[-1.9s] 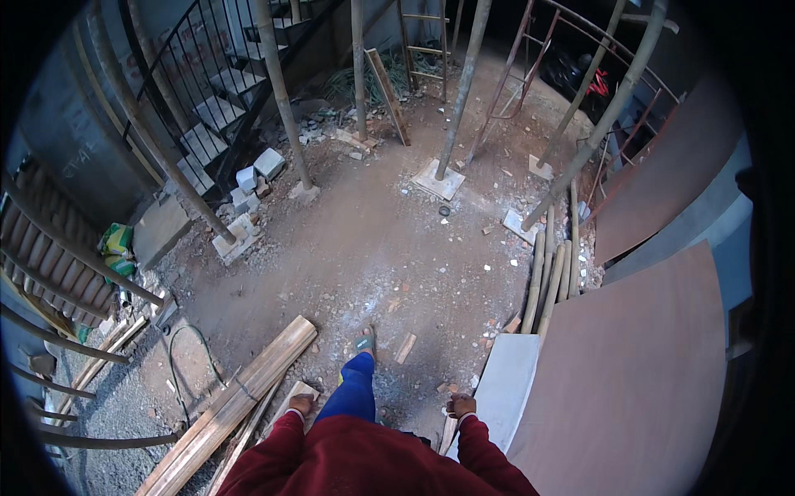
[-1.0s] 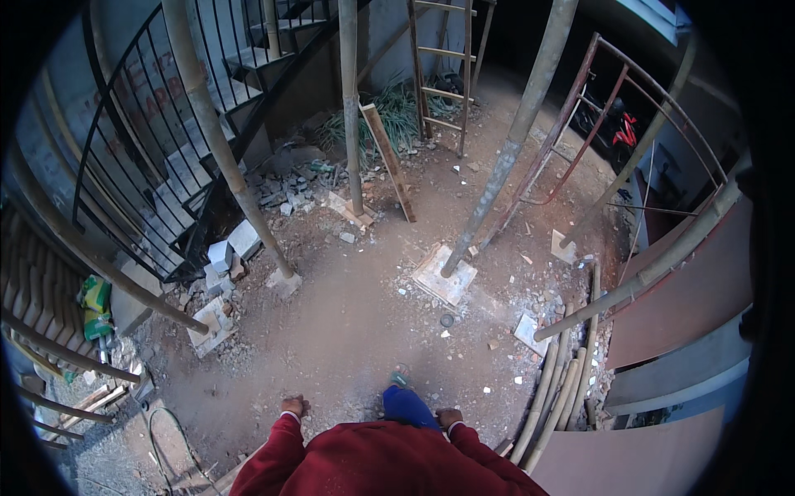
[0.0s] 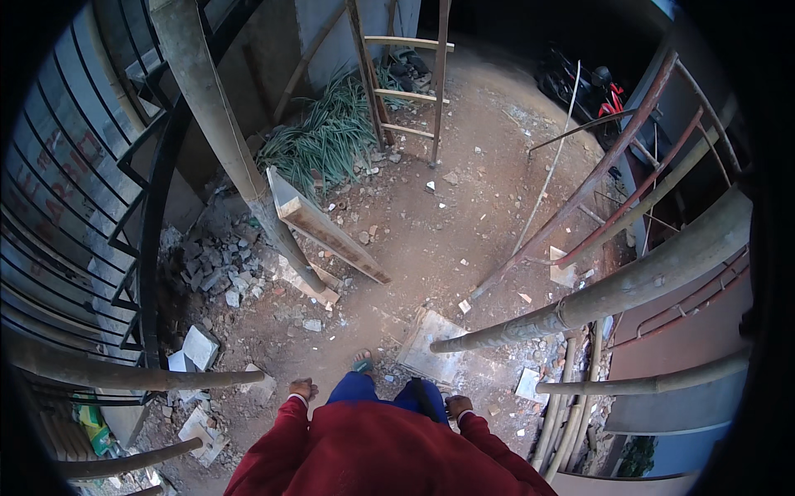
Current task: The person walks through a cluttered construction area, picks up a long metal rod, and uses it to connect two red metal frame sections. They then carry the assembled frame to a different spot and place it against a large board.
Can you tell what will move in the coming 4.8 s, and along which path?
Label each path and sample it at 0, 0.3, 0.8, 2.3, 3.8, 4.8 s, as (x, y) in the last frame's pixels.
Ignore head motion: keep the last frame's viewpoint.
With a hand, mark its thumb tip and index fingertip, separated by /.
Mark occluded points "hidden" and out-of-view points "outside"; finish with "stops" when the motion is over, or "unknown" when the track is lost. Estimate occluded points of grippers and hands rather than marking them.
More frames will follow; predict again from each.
wooden plank with grey panel: (329, 232) (329, 232) (306, 232) (212, 258) (190, 251) hidden
left hand: (309, 379)/(313, 379) (297, 321)/(300, 322) (310, 395)/(314, 395) (384, 474)/(387, 469) (251, 423)/(252, 421) (326, 264)/(329, 270)
right hand: (445, 401)/(446, 403) (421, 330)/(427, 331) (315, 244)/(311, 217) (145, 253)/(149, 229) (385, 337)/(394, 344) (452, 282)/(453, 290)

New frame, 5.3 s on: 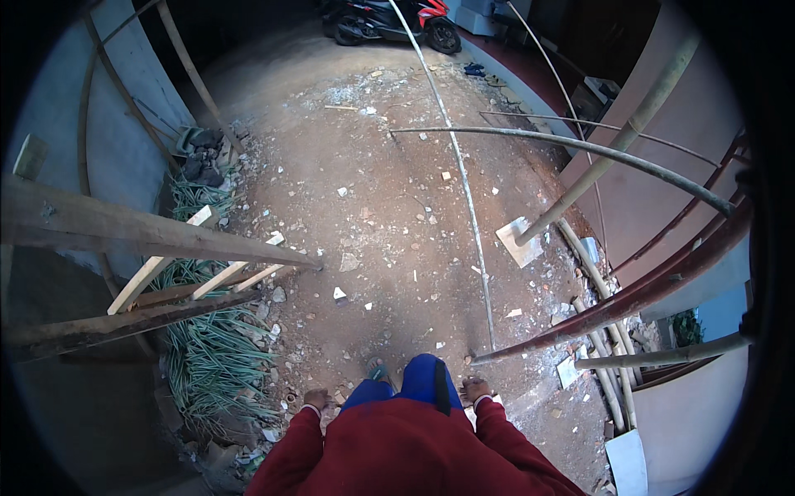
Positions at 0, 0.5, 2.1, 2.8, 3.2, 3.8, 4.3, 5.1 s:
left hand: (328, 391)/(329, 394) (332, 293)/(335, 293) (300, 129)/(302, 134) (312, 76)/(313, 79) (354, 55)/(355, 58) (392, 57)/(390, 60) (447, 57)/(446, 60) (505, 86)/(504, 89)
right hand: (463, 384)/(459, 386) (443, 298)/(446, 295) (389, 106)/(388, 107) (376, 93)/(375, 98) (377, 89)/(380, 94) (399, 74)/(399, 77) (401, 79)/(399, 84) (462, 102)/(460, 103)

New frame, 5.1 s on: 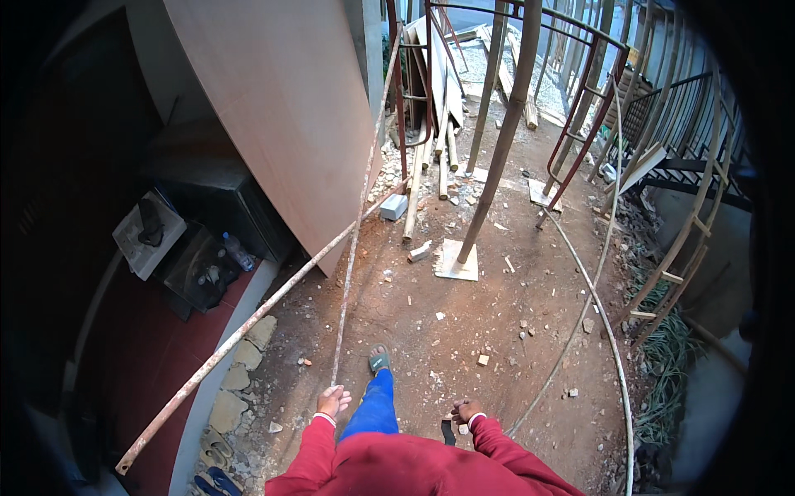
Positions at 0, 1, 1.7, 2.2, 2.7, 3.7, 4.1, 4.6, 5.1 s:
rusty metal cross-brace rods: (359, 221) (359, 221) (359, 221) (359, 221) (359, 221) (380, 160) (378, 137) (375, 132) (381, 126)
left hand: (340, 387)/(343, 387) (389, 199)/(390, 203) (403, 177)/(404, 181) (411, 132)/(410, 131) (388, 92)/(375, 84) (388, 99)/(382, 100) (387, 89)/(386, 94) stops
right hand: (453, 402)/(452, 405) (476, 261)/(476, 265) (474, 273)/(473, 278) (471, 232)/(471, 236) (470, 213)/(471, 218) (460, 198)/(464, 203) (426, 100)/(425, 104) (401, 28)/(398, 31) (404, 25)/(409, 29)

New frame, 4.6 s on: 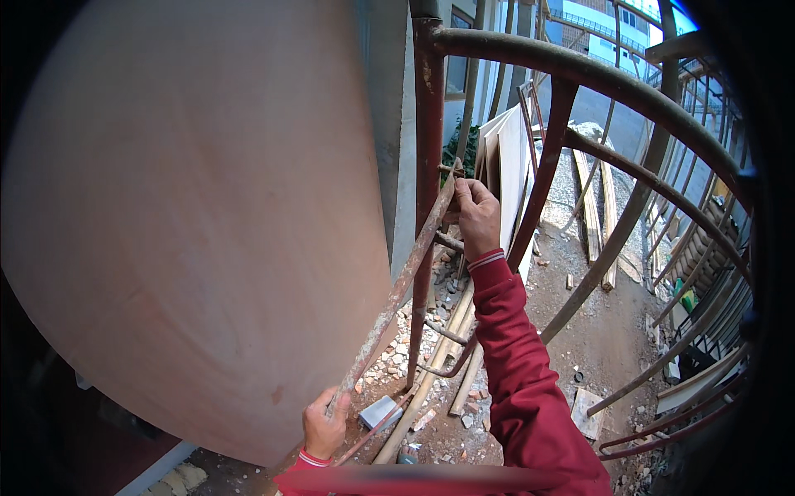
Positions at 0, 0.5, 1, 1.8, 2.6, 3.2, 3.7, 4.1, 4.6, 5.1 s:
rusty metal cross-brace rods: (343, 391) (351, 395) (355, 398) (363, 363) (353, 369) (304, 472) (330, 461) (308, 460) (318, 450) (321, 452)
left hand: (349, 395)/(346, 392) (352, 397)/(346, 392) (355, 399)/(350, 393) (359, 373)/(361, 393) (364, 372)/(357, 381) (394, 427)/(386, 411) (337, 463)/(328, 457) (332, 450)/(319, 441) (350, 447)/(342, 451) (352, 449)/(348, 451)
right hand: (458, 179)/(448, 185) (469, 173)/(480, 184) (476, 172)/(475, 189) (528, 186)/(523, 188) (518, 191)/(523, 184) (517, 217)/(520, 212) (462, 403)/(460, 406) (413, 418)/(413, 419) (414, 391)/(415, 385) (414, 390)/(413, 389)

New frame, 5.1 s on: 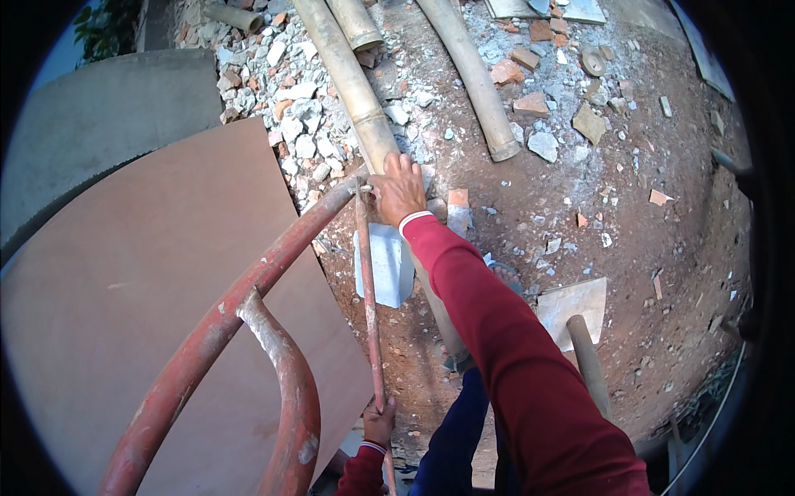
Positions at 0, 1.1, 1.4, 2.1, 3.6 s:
rusty metal cross-brace rods: (378, 391) (393, 389) (390, 384) (395, 384) (387, 350)
left hand: (392, 398)/(389, 411) (409, 398)/(406, 409) (400, 396)/(403, 410) (405, 391)/(406, 398) (386, 358)/(399, 375)
right hand: (379, 189)/(376, 186) (380, 184)/(385, 185) (382, 192)/(392, 183) (368, 249)/(368, 274) (377, 187)/(382, 184)

